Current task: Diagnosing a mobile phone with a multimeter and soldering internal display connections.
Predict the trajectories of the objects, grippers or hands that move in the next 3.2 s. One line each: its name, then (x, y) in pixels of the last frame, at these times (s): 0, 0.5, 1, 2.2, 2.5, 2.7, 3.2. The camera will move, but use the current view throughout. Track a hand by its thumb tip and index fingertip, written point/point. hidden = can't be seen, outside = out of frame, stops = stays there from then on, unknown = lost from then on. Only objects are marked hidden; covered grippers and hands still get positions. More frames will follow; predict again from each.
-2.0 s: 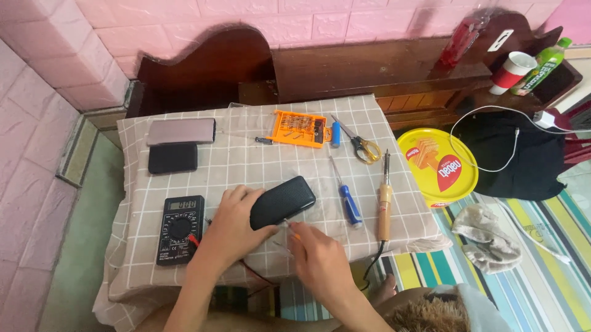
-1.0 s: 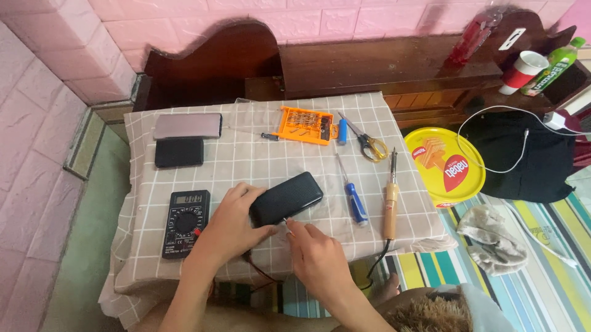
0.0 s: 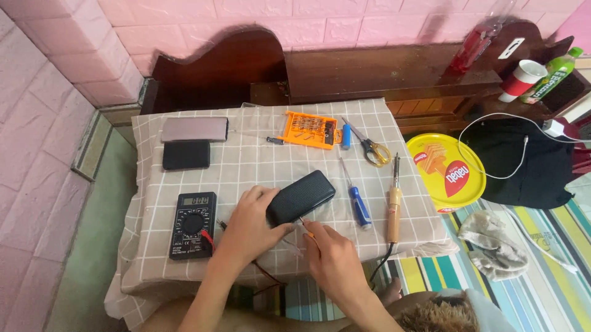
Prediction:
orange and black precision screwdriver: (311, 236) (313, 239) (300, 228) (315, 236) (344, 215) (329, 207) (330, 211)
phone body with silver battery and green board: (303, 201) (302, 202) (302, 201) (301, 201) (293, 202) stops
left hand: (293, 226)/(283, 191) (293, 226)/(284, 191) (292, 227)/(284, 191) (294, 226)/(276, 178) (279, 221)/(274, 177) (277, 219)/(274, 179) (278, 220)/(279, 182)
right hand: (310, 239)/(304, 223) (304, 240)/(304, 228) (309, 244)/(302, 225) (309, 237)/(311, 225) (342, 223)/(347, 202) (341, 226)/(345, 204) outside

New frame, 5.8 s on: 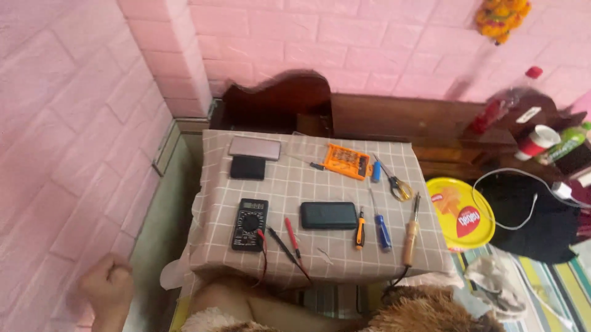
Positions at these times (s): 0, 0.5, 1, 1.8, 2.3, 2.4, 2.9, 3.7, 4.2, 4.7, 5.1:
blue-handled screwdriver: (381, 227) (381, 227) (381, 227) (381, 227) (381, 227) (381, 227) (378, 216) (352, 263) (350, 257) (382, 221) (381, 218)
phone body with silver battery and green board: (328, 218) (328, 218) (328, 218) (328, 218) (328, 218) (328, 218) (327, 211) (331, 206) stops
left hand: (119, 275)/(128, 268) (76, 172)/(72, 157) (145, 162)/(143, 153) (210, 198)/(202, 197) (282, 189)/(287, 180) (317, 209)/(313, 179) (319, 226)/(317, 191) (325, 219)/(320, 192) stops

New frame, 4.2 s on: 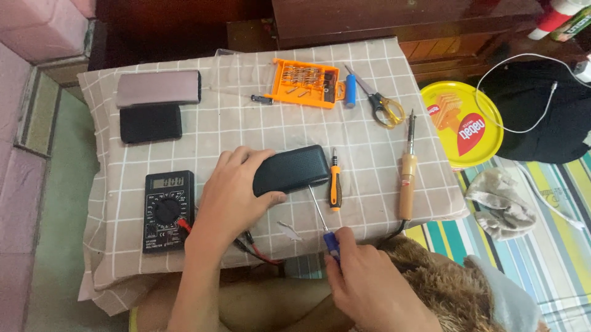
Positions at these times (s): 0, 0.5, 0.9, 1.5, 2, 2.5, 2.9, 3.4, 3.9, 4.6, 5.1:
blue-handled screwdriver: (330, 240) (369, 181) stops
black phone cover: (291, 169) (290, 171) (289, 170) (281, 151) (230, 124) (234, 135) stops
phone body with silver battery and green board: (292, 174) (293, 176) (292, 177) (302, 180) (302, 180) (302, 180) (302, 180) (297, 179) (295, 180) (281, 188) (281, 188)
wooden-handled soldering iron: (408, 170) (408, 170) (408, 170) (408, 170) (408, 170) (408, 170) (408, 170) (408, 170) (408, 170) (404, 151) (329, 206)
left hand: (285, 195)/(273, 153) (284, 197)/(274, 154) (284, 195)/(270, 153) (282, 186)/(261, 147) (221, 115)/(206, 123) (239, 127)/(217, 116) (307, 174)/(293, 181) (310, 188)/(295, 154) (300, 203)/(284, 166) (349, 239)/(339, 203) (327, 209)/(335, 224)
right hand: (325, 261)/(338, 256) (359, 191)/(373, 197) (326, 198)/(344, 189) (325, 201)/(345, 198) (339, 199)/(346, 191) (337, 199)/(343, 186) (335, 201)/(343, 193) (331, 201)/(344, 186) (367, 191)/(381, 197) (408, 169)/(424, 139) (356, 213)/(338, 206)

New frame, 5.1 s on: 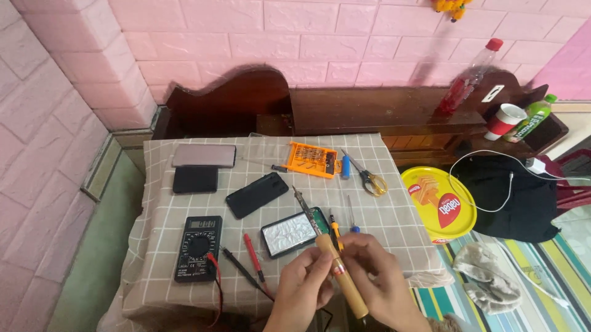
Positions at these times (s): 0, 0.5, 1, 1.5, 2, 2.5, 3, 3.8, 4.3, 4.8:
wooden-handled soldering iron: (330, 253) (327, 257) (313, 257) (315, 252) (309, 247) (286, 265) (285, 240) (291, 242) (288, 238) (283, 251)
left hand: (329, 251)/(334, 265) (317, 250)/(337, 251) (304, 239)/(314, 268) (314, 249)/(316, 238) (307, 245)/(312, 221) (297, 230)/(291, 254) (290, 237)/(291, 208) (311, 244)/(310, 232) (305, 239)/(304, 237) (295, 238)/(276, 246)
right hand: (351, 253)/(337, 247) (348, 282)/(345, 257) (323, 275)/(331, 255) (335, 275)/(350, 252) (332, 269)/(343, 256) (303, 293)/(308, 291) (318, 269)/(308, 232) (298, 276)/(306, 266) (303, 272)/(295, 274) (295, 276)/(320, 277)

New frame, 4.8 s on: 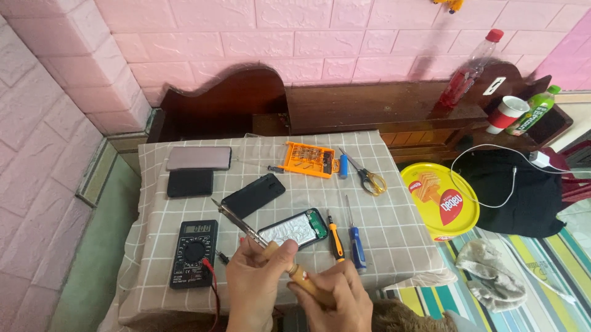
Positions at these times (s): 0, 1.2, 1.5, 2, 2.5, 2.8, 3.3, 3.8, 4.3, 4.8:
wooden-handled soldering iron: (278, 256) (292, 248) (291, 250) (291, 251) (300, 261) (364, 260) (367, 242) (356, 239) (345, 261) (334, 265)
left hand: (291, 243)/(272, 251) (292, 240)/(305, 236) (291, 241)/(304, 236) (296, 247)/(304, 242) (291, 249)/(313, 249) (312, 256)/(331, 248) (284, 248)/(286, 228) (285, 249)/(284, 224) stops
right hand: (291, 282)/(316, 284) (325, 257)/(313, 246) (331, 257)/(322, 235) (304, 278)/(307, 249) (310, 318)/(310, 254) (371, 268)/(364, 250) (371, 228)/(377, 251) (359, 225)/(364, 246) (342, 248)/(346, 264) (328, 259)/(342, 272)

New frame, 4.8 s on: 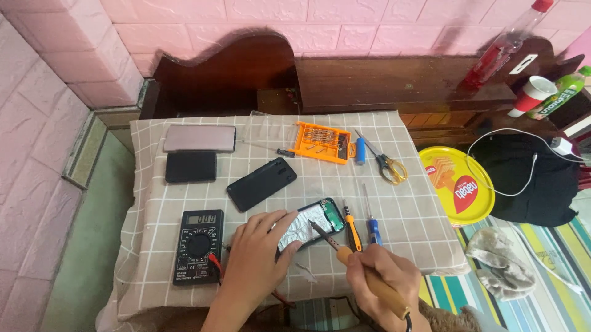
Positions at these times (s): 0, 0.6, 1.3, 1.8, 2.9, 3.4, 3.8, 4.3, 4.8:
wooden-handled soldering iron: (356, 264) (359, 240) (356, 241) (359, 245) (384, 248) (371, 256) (380, 246) (394, 237) (385, 222)
left hand: (298, 242)/(294, 211) (296, 242)/(296, 216) (296, 243)/(296, 218) (296, 244)/(297, 219) (310, 245)/(299, 209) (312, 244)/(299, 211) (306, 249)/(297, 208) (297, 246)/(298, 214) (298, 247)/(298, 213)
right hand: (349, 257)/(364, 272) (343, 228)/(362, 248) (340, 228)/(362, 248) (344, 234)/(365, 253) (382, 232)/(388, 250) (364, 241)/(377, 260) (373, 233)/(382, 250) (391, 221)/(393, 237) (376, 209)/(385, 226)

